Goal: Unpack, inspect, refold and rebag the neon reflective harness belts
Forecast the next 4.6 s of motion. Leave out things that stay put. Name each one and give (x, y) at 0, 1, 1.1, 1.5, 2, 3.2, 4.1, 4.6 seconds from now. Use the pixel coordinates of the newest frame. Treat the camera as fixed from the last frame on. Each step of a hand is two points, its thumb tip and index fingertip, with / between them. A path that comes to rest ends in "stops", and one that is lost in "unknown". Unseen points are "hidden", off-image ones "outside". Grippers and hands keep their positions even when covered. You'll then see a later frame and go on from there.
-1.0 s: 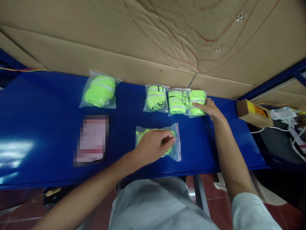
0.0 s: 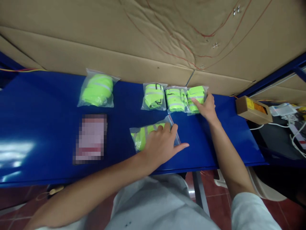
neon reflective harness belt: (151, 136) (153, 130) (153, 130) (152, 129) (154, 130) (164, 124) (174, 121) (175, 123)
clear zip bag: (155, 135) (158, 132) (157, 132) (157, 130) (158, 131) (167, 125) (173, 121) (172, 124)
left hand: (184, 143)/(172, 130) (179, 133)/(168, 136) (176, 133)/(167, 137) (170, 131)/(165, 136) (169, 130)/(168, 136) (160, 135)/(166, 115) (169, 130)/(174, 111) (167, 132)/(178, 115)
right hand: (192, 101)/(206, 92) (172, 128)/(177, 132) (172, 129)/(176, 132) (171, 127)/(173, 130) (170, 126)/(174, 131) (173, 127)/(176, 125) (176, 122)/(180, 113) (175, 130)/(175, 117)

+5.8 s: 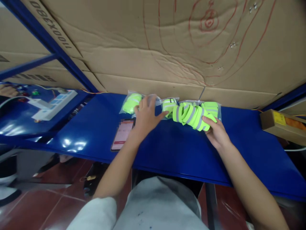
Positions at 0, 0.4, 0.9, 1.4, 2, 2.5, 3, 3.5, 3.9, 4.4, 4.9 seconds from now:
neon reflective harness belt: (194, 117) (177, 133) (173, 139) (171, 139) (182, 149) (183, 158) (180, 160) (174, 154) (176, 155) (178, 151) (180, 153)
clear zip bag: (153, 102) (149, 108) stops
left hand: (166, 111)/(155, 97) (172, 143)/(161, 117) (171, 137)/(168, 131) (157, 127)/(156, 126) (173, 146)/(174, 137) (166, 132)/(169, 133) (176, 141)/(174, 135) (170, 131)/(168, 140) (173, 144)/(164, 124) (166, 133)/(163, 124) (170, 142)/(166, 126)
right hand: (201, 117)/(200, 114) (187, 128)/(183, 129) (188, 124)/(178, 129) (188, 128)/(187, 122) (183, 136)/(182, 132) (182, 142)/(180, 125) (188, 124)/(176, 131) (179, 145)/(181, 120) (181, 136)/(180, 134) (181, 133)/(181, 131) (183, 132)/(184, 125)

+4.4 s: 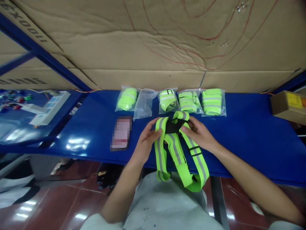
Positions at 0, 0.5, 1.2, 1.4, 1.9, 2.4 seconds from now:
neon reflective harness belt: (179, 147) (181, 149) (174, 149) (176, 149) (176, 153) (178, 156)
left hand: (163, 129)/(161, 119) (170, 138)/(163, 121) (165, 133)/(168, 129) (166, 132)/(168, 127) (163, 138)/(166, 136) (171, 143)/(174, 132)
right hand: (180, 128)/(181, 125) (183, 126)/(184, 118) (179, 136)/(178, 119) (185, 132)/(180, 123) (186, 131)/(184, 130) (180, 130)/(181, 134)

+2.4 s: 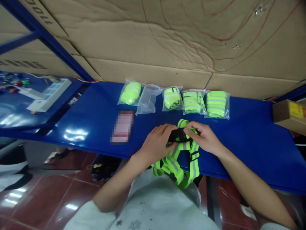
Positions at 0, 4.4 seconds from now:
neon reflective harness belt: (180, 154) (176, 143)
left hand: (173, 141)/(177, 130) (73, 122)/(55, 113)

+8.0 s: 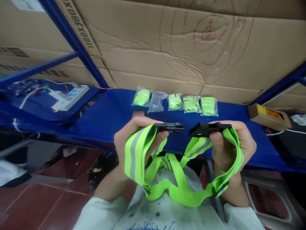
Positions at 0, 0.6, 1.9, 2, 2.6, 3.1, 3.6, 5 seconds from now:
neon reflective harness belt: (177, 166) (181, 153) (180, 133) (181, 133) (183, 136) (196, 129) (210, 121) (190, 129)
left hand: (168, 133)/(162, 127) (176, 126)/(167, 123) (185, 115)/(180, 109) (180, 118)/(179, 113) (186, 131)/(184, 129) (198, 142)/(202, 141) (213, 137)/(213, 138) (192, 133)/(200, 120)
right hand: (206, 131)/(209, 126) (199, 127)/(204, 126) (189, 117)/(194, 115) (186, 113)/(194, 115) (191, 128)/(187, 122) (199, 111)/(198, 110) (218, 96)/(217, 97) (232, 133)/(237, 140)

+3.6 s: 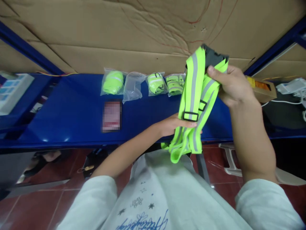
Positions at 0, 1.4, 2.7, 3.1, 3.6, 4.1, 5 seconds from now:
neon reflective harness belt: (196, 105) (177, 115) (176, 119) (178, 118) (176, 118) (174, 118) (170, 118)
left hand: (199, 125)/(200, 125) (179, 119)/(187, 103) (208, 123)/(210, 112) (208, 124)/(211, 116) (208, 123)/(209, 115) (206, 124)/(205, 115) (206, 124)/(205, 113)
right hand: (205, 70)/(204, 73) (220, 113)/(225, 120) (238, 110)/(236, 113) (237, 110)/(238, 113) (227, 112)/(225, 107) (222, 114)/(228, 110) unknown

